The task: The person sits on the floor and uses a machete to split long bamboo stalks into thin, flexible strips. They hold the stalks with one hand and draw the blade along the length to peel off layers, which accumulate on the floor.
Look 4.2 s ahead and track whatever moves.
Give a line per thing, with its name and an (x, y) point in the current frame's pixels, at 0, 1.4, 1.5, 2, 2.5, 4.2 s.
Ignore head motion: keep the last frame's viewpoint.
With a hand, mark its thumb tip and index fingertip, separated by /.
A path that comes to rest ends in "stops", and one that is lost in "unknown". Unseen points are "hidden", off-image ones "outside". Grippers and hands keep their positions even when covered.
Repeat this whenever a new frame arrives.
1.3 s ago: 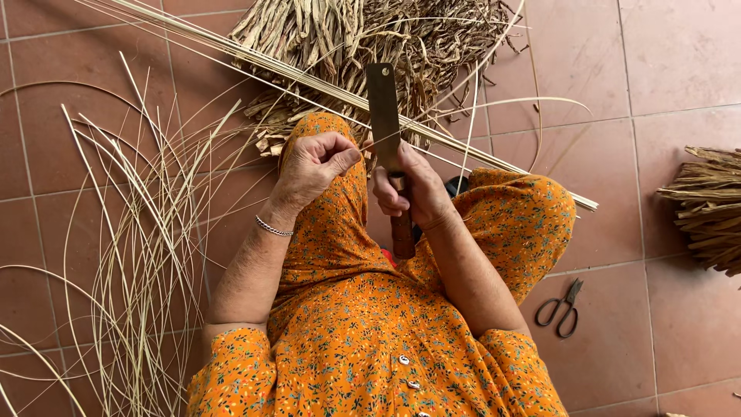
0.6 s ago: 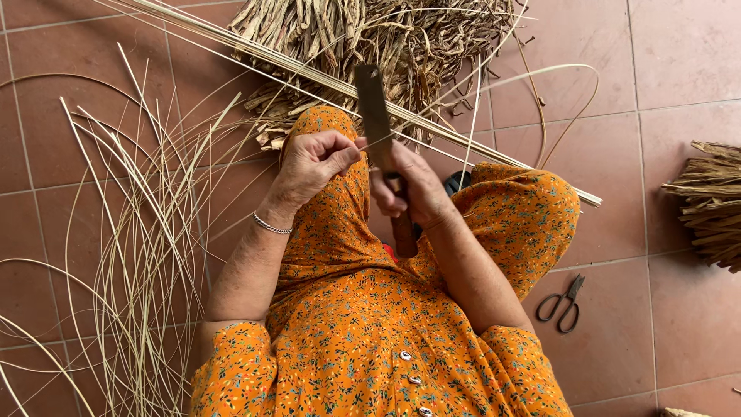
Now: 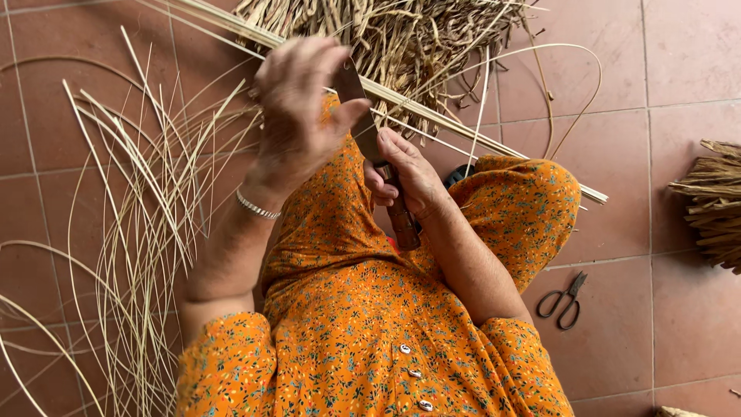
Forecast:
machete with wooden handle: (369, 145) (393, 110) (398, 102) (411, 27) (443, 19) outside
thin flexible bamboo strip: (446, 79) outside outside (304, 108) (229, 120) outside
right hand: (387, 133)/(372, 143) (404, 93)/(353, 81) (416, 85)/(358, 73) (442, 6)/outside outside outside

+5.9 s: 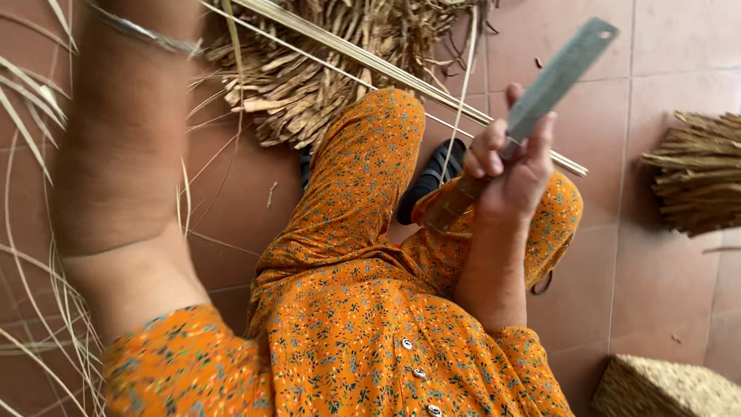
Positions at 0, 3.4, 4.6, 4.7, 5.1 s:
machete with wooden handle: (518, 127) (268, 177) outside outside (726, 170)
long bamboo stalk: (467, 75) (467, 75) (467, 75) (467, 75) outside
right hand: (553, 118)/(511, 94) (262, 140)/(268, 162) outside/(737, 138) outside/(736, 129) outside/(733, 129)

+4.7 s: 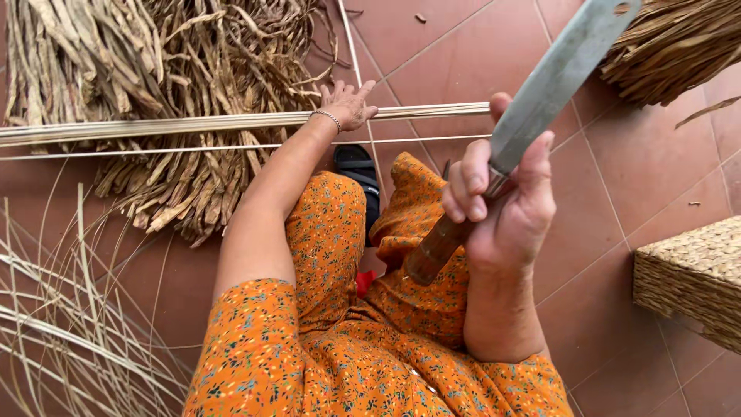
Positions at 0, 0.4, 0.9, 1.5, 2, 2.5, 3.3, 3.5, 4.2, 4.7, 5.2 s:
machete with wooden handle: (519, 139) (512, 143) (496, 136) (494, 78) (488, 81) (526, 134) (483, 210) (400, 240) (400, 274) (401, 269) (399, 266)
long bamboo stalk: (350, 41) (315, 24) (159, 208) outside hidden hidden (143, 200) (158, 234) (156, 297) (158, 293) (156, 300)
left hand: (378, 109)/(376, 81) (328, 27)/outside unknown
right hand: (556, 138)/(498, 111) (557, 138)/(501, 108) (552, 112)/(502, 80) (525, 56)/(491, 38) (535, 64)/(483, 48) (580, 119)/(522, 92) (514, 209)/(473, 162) (424, 244)/(383, 211) (429, 270)/(372, 237) (429, 266)/(376, 239) (425, 262)/(374, 241)

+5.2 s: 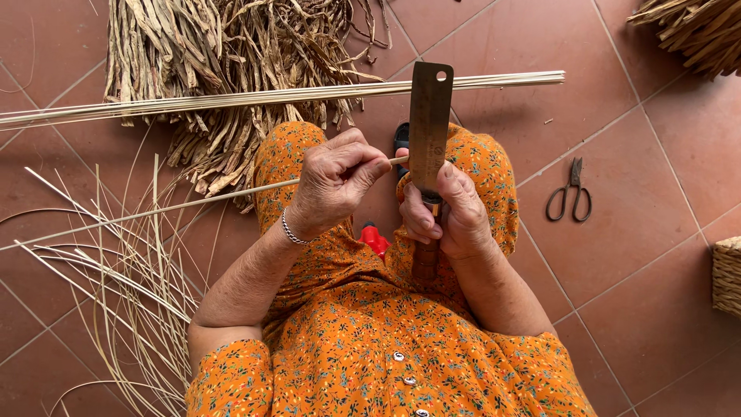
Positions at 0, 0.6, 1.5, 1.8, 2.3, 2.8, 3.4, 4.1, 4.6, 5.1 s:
machete with wooden handle: (426, 171) (419, 169) (424, 179) (463, 171) (417, 189) (462, 174) (445, 172) (424, 157) (514, 134) (572, 115)
long bamboo stalk: (220, 198) (216, 205) (251, 197) (329, 172) (376, 183) (384, 168) (389, 167) (464, 122) (359, 140) (315, 143)
left hand: (389, 164)/(385, 164) (393, 167)/(390, 167) (392, 174)/(390, 176) (322, 172)/(324, 174) (383, 183)/(379, 189) (353, 173)/(351, 180) (373, 172)/(365, 170) (455, 129)/(447, 123) outside/(5, 29) unknown
right hand: (451, 164)/(403, 150) (442, 160)/(400, 154) (451, 173)/(402, 162) (495, 166)/(436, 147) (446, 182)/(396, 171) (492, 168)/(439, 148) (467, 165)/(416, 154) (445, 139)/(419, 160) (539, 115)/(502, 111) (600, 106)/(558, 85)

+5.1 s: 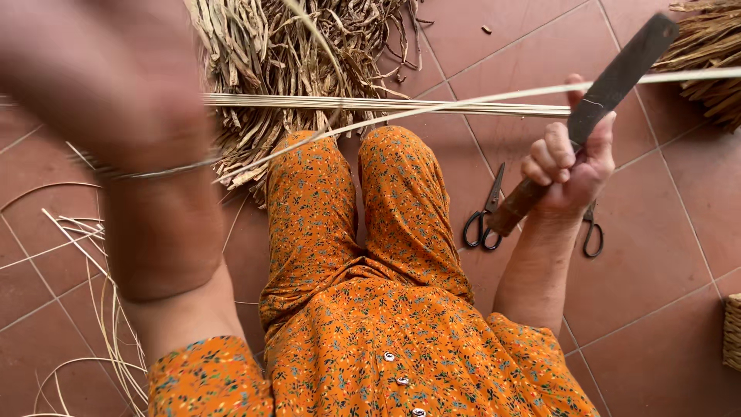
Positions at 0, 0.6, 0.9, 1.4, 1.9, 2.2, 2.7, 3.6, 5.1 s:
machete with wooden handle: (581, 125) (380, 171) (403, 159) (448, 96) (531, 78) (564, 62) (379, 120) (430, 101) (460, 105)
long bamboo stalk: (330, 132) (418, 100) (478, 78) (373, 112) (336, 108) (336, 108) (379, 98) (404, 100) (439, 112)
right hand: (609, 118)/(569, 94) (377, 135)/(367, 154) (405, 123)/(393, 141) (471, 84)/(436, 94) (559, 56)/(521, 71) (594, 33)/(550, 39) (390, 96)/(359, 102) (442, 81)/(412, 91) (480, 90)/(446, 94)

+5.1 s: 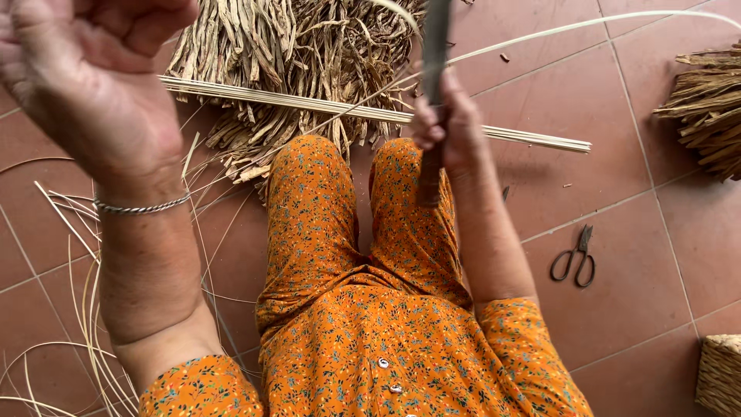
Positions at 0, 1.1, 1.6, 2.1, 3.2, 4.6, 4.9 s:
machete with wooden handle: (432, 87) (439, 82) (507, 72) (532, 78) (418, 117) (414, 81) (397, 96)
long bamboo stalk: (399, 83) (377, 96) (372, 91) (399, 105) (415, 90) (397, 42) (387, 73)
left hand: (29, 24)/(73, 7) (276, 33)/(298, 56) (143, 39)/(177, 62) (157, 45)/(190, 61) (389, 79)/(394, 86) unknown
right hand: (455, 71)/(418, 73) (452, 65)/(428, 77) (526, 56)/(495, 64) (551, 62)/(511, 67) (422, 96)/(405, 103) (411, 42)/(411, 63) (399, 73)/(390, 86)

